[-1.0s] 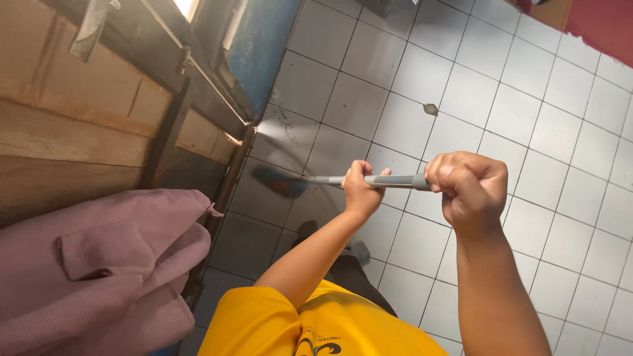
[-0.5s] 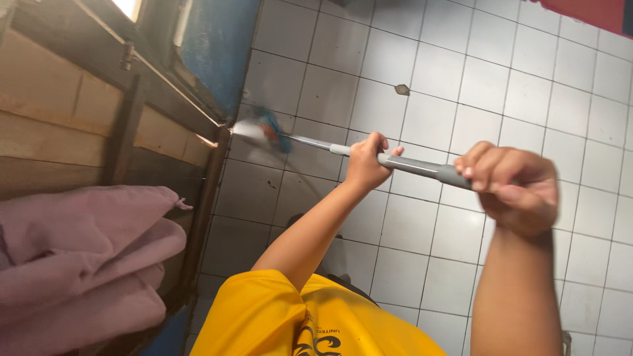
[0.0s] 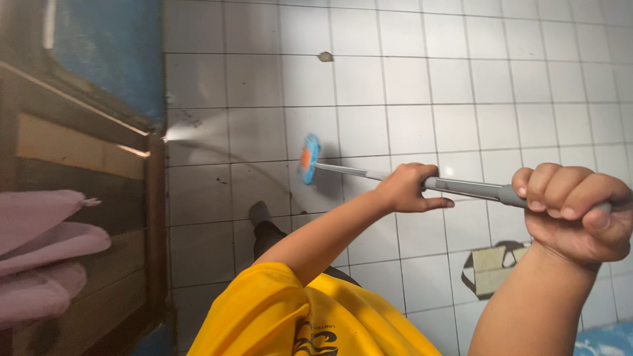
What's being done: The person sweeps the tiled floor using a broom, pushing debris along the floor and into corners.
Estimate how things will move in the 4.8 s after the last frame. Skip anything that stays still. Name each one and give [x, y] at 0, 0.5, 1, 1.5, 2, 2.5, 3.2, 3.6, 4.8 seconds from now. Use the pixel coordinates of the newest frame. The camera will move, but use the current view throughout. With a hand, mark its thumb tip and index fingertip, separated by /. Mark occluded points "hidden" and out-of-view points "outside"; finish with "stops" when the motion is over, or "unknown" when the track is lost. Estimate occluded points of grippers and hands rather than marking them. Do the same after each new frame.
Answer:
broom with gray handle and blue head: [376, 175] [384, 184] [271, 122] [311, 108] [411, 118] [330, 86] outside outside [404, 54]
left hand: [451, 209]/[429, 189] [418, 206]/[412, 205] [305, 150]/[306, 149] [368, 147]/[358, 136] [457, 158]/[447, 154] [356, 118]/[354, 115] [433, 17]/[409, 17] [364, 2]/[349, 15] [450, 74]/[443, 70]
right hand: [593, 216]/[573, 219] [470, 213]/[471, 223] [345, 142]/[354, 149] [459, 139]/[453, 153] [519, 117]/[517, 126] [415, 94]/[424, 100] outside outside [540, 10]/[543, 25]

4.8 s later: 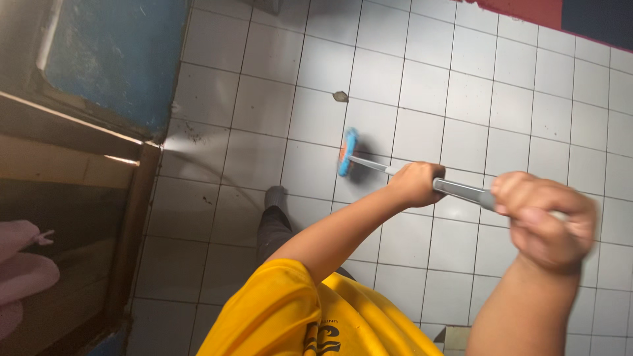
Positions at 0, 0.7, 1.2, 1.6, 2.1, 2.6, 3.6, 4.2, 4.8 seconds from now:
broom with gray handle and blue head: [391, 171] [279, 173] [197, 167] [169, 155] [158, 51] [198, 51] outside outside outside
left hand: [441, 191]/[435, 183] [318, 188]/[318, 185] [264, 156]/[252, 156] [229, 142]/[225, 143] [224, 40]/[221, 48] [246, 39]/[243, 43] outside outside outside
right hand: [526, 215]/[527, 229] [371, 219]/[382, 225] [297, 110]/[302, 120] [199, 73]/[214, 82] outside outside outside outside outside

